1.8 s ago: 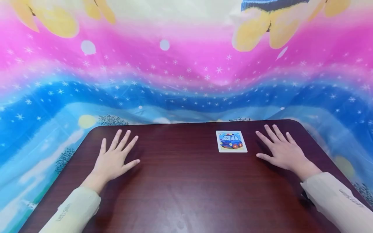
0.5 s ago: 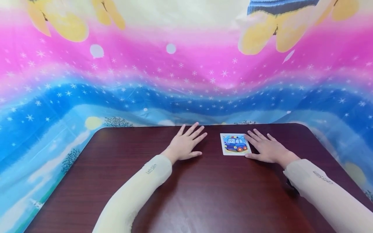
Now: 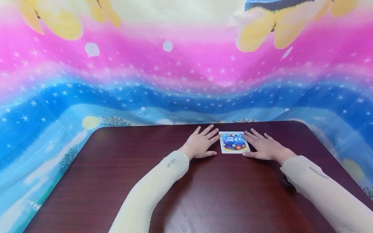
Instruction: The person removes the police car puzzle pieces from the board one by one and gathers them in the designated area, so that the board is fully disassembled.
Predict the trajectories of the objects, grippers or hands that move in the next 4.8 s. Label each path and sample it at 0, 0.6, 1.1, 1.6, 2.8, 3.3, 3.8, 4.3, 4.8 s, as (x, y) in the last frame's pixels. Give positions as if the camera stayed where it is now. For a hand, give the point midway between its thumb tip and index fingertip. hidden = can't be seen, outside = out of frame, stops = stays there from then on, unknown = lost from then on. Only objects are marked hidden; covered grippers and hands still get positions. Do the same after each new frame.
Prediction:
police car puzzle board: (234, 142) (233, 145) (231, 150) (224, 155) (210, 169) (204, 176) (199, 183) (196, 188) (195, 189)
blue corner puzzle piece with yellow patch: (225, 136) (225, 139) (223, 143) (216, 148) (202, 161) (195, 167) (190, 174) (186, 179) (186, 180)
puzzle piece with red siren light: (233, 136) (232, 139) (230, 143) (223, 148) (209, 161) (203, 166) (198, 173) (194, 177) (194, 178)
light blue corner puzzle piece: (240, 136) (238, 139) (237, 143) (230, 147) (217, 161) (211, 166) (207, 173) (203, 177) (203, 178)
right hand: (244, 144) (242, 147) (241, 152) (236, 158) (223, 171) (218, 178) (213, 186) (210, 191) (210, 192)

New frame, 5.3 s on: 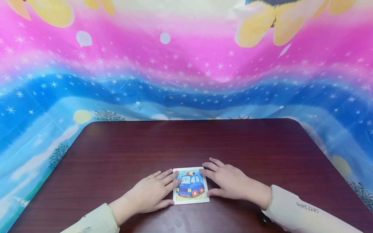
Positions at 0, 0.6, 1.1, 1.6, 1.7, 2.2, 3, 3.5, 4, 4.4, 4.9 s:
right hand: (204, 183) (192, 178) (188, 178) (185, 179) (185, 179) (184, 179) (184, 179) (183, 178) (184, 175) stops

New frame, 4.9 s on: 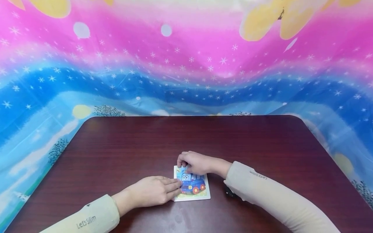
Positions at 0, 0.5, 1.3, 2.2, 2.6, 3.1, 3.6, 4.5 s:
blue corner puzzle piece with yellow patch: (181, 172) (181, 171) (189, 163) (224, 152) (231, 154) stops
right hand: (185, 171) (183, 171) (191, 161) (227, 151) (234, 152) (236, 150) (225, 151) (193, 168)

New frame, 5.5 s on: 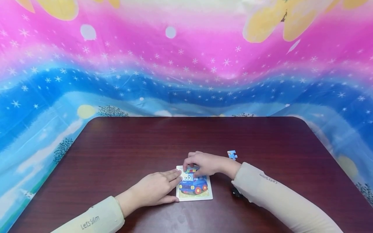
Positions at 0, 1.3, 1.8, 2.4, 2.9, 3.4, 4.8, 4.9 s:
puzzle piece with red siren light: (192, 170) (191, 171) (191, 170) (200, 161) (219, 154) (238, 150) (249, 154) (249, 154)
right hand: (190, 176) (191, 171) (191, 170) (200, 160) (219, 151) (239, 147) (250, 149) (250, 149)

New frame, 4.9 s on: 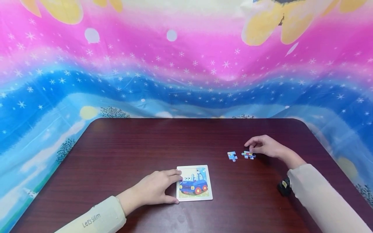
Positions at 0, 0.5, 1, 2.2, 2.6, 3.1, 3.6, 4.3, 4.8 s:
right hand: (250, 149) (239, 150) (216, 159) (201, 177) (202, 177) (201, 176) (200, 170) (201, 170) (205, 164)

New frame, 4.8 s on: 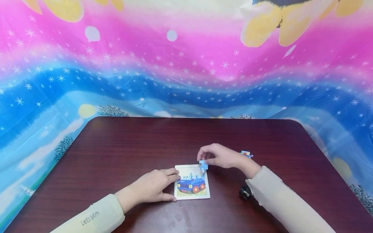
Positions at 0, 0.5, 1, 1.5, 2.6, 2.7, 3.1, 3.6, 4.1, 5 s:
light blue corner puzzle piece: (203, 165) (216, 159) (230, 159) (245, 160) (260, 155) stops
right hand: (203, 163) (217, 156) (231, 156) (246, 156) (261, 152) (260, 152) (261, 151) (252, 150) (220, 157) (193, 176)

